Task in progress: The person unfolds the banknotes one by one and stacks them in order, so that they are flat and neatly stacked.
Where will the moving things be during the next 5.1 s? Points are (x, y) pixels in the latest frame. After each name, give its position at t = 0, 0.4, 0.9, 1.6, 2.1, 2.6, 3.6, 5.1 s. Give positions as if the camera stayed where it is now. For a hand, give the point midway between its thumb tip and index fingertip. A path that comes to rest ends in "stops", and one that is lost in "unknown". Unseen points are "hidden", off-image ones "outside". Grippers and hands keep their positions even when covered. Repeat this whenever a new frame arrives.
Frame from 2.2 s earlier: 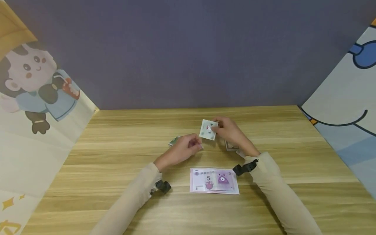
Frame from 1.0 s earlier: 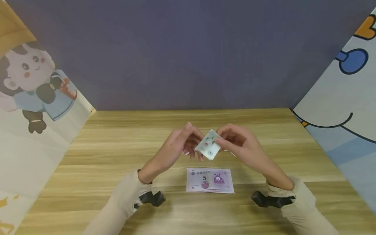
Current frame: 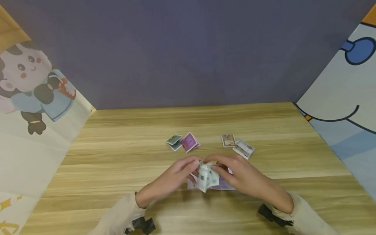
left hand: (204, 163) (197, 165) (193, 174) (193, 171) (194, 174) (193, 175) (194, 176) (173, 141)
right hand: (211, 166) (219, 166) (226, 168) (227, 167) (226, 169) (225, 170) (219, 181) (184, 138)

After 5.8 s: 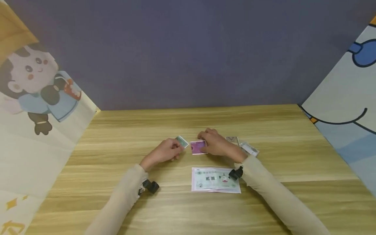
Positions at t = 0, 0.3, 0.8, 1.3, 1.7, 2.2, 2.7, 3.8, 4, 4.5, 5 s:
cream 1-yuan toy banknote: (250, 149) (250, 149) (247, 152) (246, 154) (241, 156) (220, 159) (216, 158) (215, 152) (218, 148) (216, 167) (215, 178)
magenta toy banknote: (199, 148) (207, 147) stops
left hand: (183, 152) (183, 152) (184, 153) (184, 153) (186, 152) (201, 155) (205, 157) (198, 150) (195, 149) (196, 167) (197, 178)
right hand: (201, 144) (218, 136) (249, 147) (253, 153) (248, 153) (228, 156) (222, 153) (224, 148) (229, 147) (228, 167) (226, 177)

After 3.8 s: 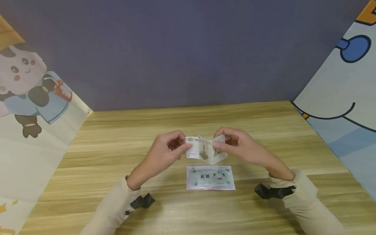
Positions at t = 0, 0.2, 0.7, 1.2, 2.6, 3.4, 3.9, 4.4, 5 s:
cream 1-yuan toy banknote: (206, 149) (209, 145) (208, 164) (209, 175) stops
magenta toy banknote: (199, 145) (199, 145) (199, 145) (199, 145) (199, 145) (204, 144) (203, 145) (204, 150) (208, 140)
left hand: (190, 148) (188, 147) (189, 165) (191, 176) (195, 173) (210, 150) (204, 141) (200, 148) (202, 133)
right hand: (217, 145) (222, 144) (221, 164) (220, 175) (221, 172) (229, 133) (223, 138) (206, 142) (210, 141)

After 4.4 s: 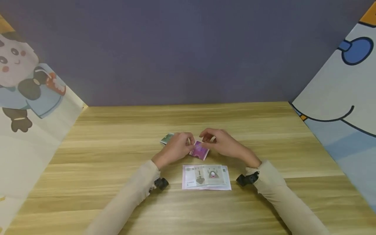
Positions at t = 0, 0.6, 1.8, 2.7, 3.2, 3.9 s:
magenta toy banknote: (199, 150) (203, 140) (207, 124) (205, 167) (204, 174) (204, 176)
left hand: (196, 147) (198, 132) (188, 132) (187, 172) (188, 177) (186, 178)
right hand: (202, 141) (206, 141) (225, 123) (228, 171) (223, 179) (222, 182)

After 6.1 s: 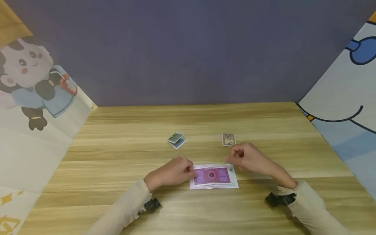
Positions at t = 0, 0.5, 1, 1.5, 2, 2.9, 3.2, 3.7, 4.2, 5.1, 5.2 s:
dark green toy banknote: (177, 140) (177, 140) (178, 142) (184, 147) (188, 140) (192, 138) (194, 138) (196, 138) (202, 151) (213, 175) (213, 175)
left hand: (193, 178) (173, 138) (176, 144) (186, 151) (188, 142) (194, 132) (197, 133) (193, 132) (191, 146) (197, 176) (198, 175)
right hand: (232, 163) (208, 138) (192, 138) (191, 145) (191, 137) (193, 133) (194, 133) (197, 131) (211, 146) (221, 168) (221, 170)

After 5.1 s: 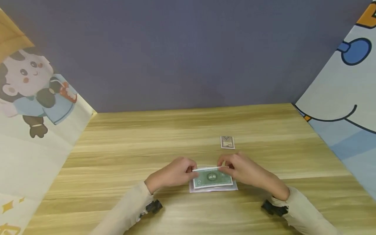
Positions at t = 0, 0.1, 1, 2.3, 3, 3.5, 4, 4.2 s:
right hand: (220, 171) (221, 172) (220, 173) (222, 179) (228, 149) (226, 137) (231, 148) (231, 146)

